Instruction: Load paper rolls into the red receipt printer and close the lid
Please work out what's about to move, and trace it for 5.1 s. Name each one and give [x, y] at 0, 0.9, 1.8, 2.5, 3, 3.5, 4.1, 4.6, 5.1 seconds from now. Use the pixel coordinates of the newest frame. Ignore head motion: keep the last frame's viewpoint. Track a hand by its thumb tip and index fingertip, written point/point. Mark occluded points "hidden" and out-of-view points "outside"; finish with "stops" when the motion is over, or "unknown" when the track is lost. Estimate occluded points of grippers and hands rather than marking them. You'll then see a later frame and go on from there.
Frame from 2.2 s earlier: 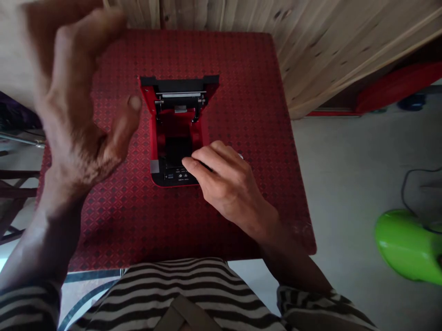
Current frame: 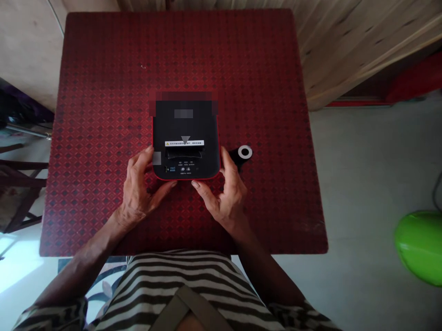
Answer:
red and black receipt printer: [185, 140] [186, 139] [184, 128] [185, 127] [186, 127] [184, 127] [179, 126] [182, 125] [184, 125]
black paper roll with white core: hidden [182, 139] [182, 139] [178, 133] [179, 134] [282, 112] [259, 129] stops
black paper roll with white core: [242, 154] [242, 154] [242, 154] [242, 154] [242, 154] [242, 154] [242, 154] [243, 154] [193, 130]
left hand: [175, 183]/[152, 149] [172, 181]/[163, 161] [176, 182]/[153, 145] [175, 183]/[152, 146] [175, 183]/[152, 147] [174, 181]/[150, 148] [173, 181]/[154, 149] stops
right hand: [191, 183]/[221, 147] [193, 180]/[209, 154] [189, 137]/[184, 119] [190, 138]/[175, 127] [186, 137]/[178, 134] [256, 128]/[264, 116] [260, 150]/[274, 132] [240, 162]/[237, 144] [211, 142]/[192, 127]

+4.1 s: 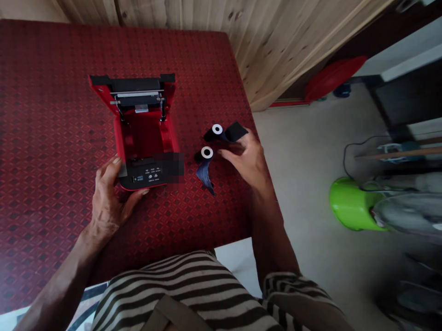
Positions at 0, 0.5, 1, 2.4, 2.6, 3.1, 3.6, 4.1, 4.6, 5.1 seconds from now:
red and black receipt printer: [144, 136] [145, 135] [148, 135] [142, 136] [142, 136] [145, 145] [148, 146] stops
black paper roll with white core: [204, 154] [205, 156] [156, 138] [142, 153] [141, 152] hidden hidden hidden hidden hidden
left hand: [146, 190]/[118, 161] [147, 190]/[117, 161] [146, 191]/[118, 163] [122, 191]/[82, 137] [95, 128]/[39, 44] [115, 152]/[130, 129] [151, 202]/[140, 153] [151, 195]/[129, 155] [142, 189]/[124, 167] [141, 191]/[126, 168]
right hand: [220, 150]/[228, 134] [205, 163]/[201, 147] [172, 149]/[153, 137] [147, 160]/[145, 167] [145, 161]/[146, 165] [156, 174]/[145, 179] [159, 174]/[145, 176] [181, 168]/[174, 153] [185, 176]/[171, 157] [186, 176]/[172, 157]

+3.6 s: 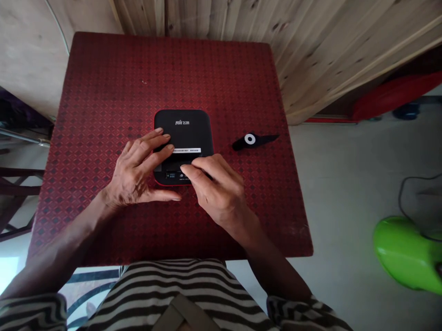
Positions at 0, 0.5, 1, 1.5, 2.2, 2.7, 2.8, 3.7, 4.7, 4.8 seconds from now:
red and black receipt printer: [182, 146] [183, 147] [183, 149] [183, 147] [183, 136] stops
black paper roll with white core: hidden hidden hidden hidden [180, 148] [177, 146] [176, 147] [231, 185] [208, 194] [208, 194]
left hand: [179, 199]/[176, 152] [178, 193]/[169, 152] [169, 186]/[162, 162] [169, 187]/[163, 163] stops
right hand: [193, 173]/[178, 174] [215, 172]/[212, 156] [215, 180]/[201, 160] [215, 180]/[202, 159] [228, 171]/[214, 153] [182, 141]/[176, 143] [182, 143]/[176, 145] [229, 191]/[229, 179] [235, 149]/[246, 136] [237, 146]/[243, 142]

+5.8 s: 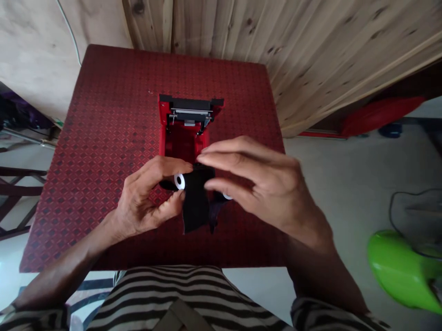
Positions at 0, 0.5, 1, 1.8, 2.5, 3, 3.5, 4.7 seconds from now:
red and black receipt printer: [186, 138] [186, 138] [186, 138] [186, 138] [187, 144] [187, 149] [188, 152] [185, 156]
black paper roll with white core: [193, 179] [178, 163] [179, 151] [179, 155] [180, 154] hidden hidden hidden
left hand: [184, 192]/[192, 172] [165, 179]/[161, 154] [147, 171]/[151, 165] [148, 151]/[149, 141] [179, 98]/[177, 84] [174, 158]/[185, 148] [177, 196]/[181, 162] [169, 192]/[166, 165]
right hand: [215, 176]/[203, 164] [187, 166]/[177, 160] [184, 152]/[184, 151] [176, 169]/[177, 164] [182, 159]/[181, 170] [185, 178]/[178, 181] [186, 175]/[180, 178] [210, 180]/[210, 159]

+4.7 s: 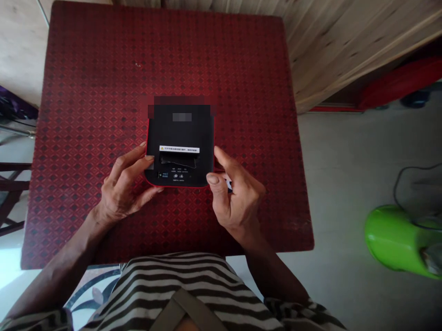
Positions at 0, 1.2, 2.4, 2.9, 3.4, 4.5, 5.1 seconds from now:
red and black receipt printer: [180, 144] [181, 146] [182, 129] [182, 130] [184, 130] [179, 130] [179, 129]
black paper roll with white core: hidden hidden [178, 136] [175, 135] [174, 131] [257, 145] [250, 149]
right hand: [210, 174]/[210, 148] [233, 165]/[213, 151] [190, 130]/[176, 131] [181, 139]/[179, 138] [178, 134]/[175, 135] [249, 149]/[257, 144] [238, 191]/[229, 171]

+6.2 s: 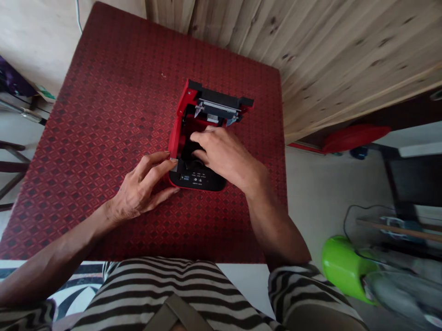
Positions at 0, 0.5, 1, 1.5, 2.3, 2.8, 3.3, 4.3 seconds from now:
red and black receipt printer: [203, 138] [204, 137] [211, 141] [204, 149] [205, 150] [201, 149] [202, 150] [205, 139]
black paper roll with white core: [195, 148] [201, 150] [211, 151] hidden hidden hidden hidden [193, 145]
left hand: [175, 188]/[178, 161] [175, 191]/[172, 155] [204, 102]/[204, 70] [187, 198]/[197, 155] [179, 191]/[185, 162] [175, 186]/[181, 164] stops
right hand: [199, 150]/[192, 150] [205, 172]/[192, 162] [207, 173]/[199, 170] [203, 180]/[199, 173] [229, 189]/[232, 180] [223, 187]/[213, 179] [223, 187]/[213, 177] [199, 134]/[186, 132]

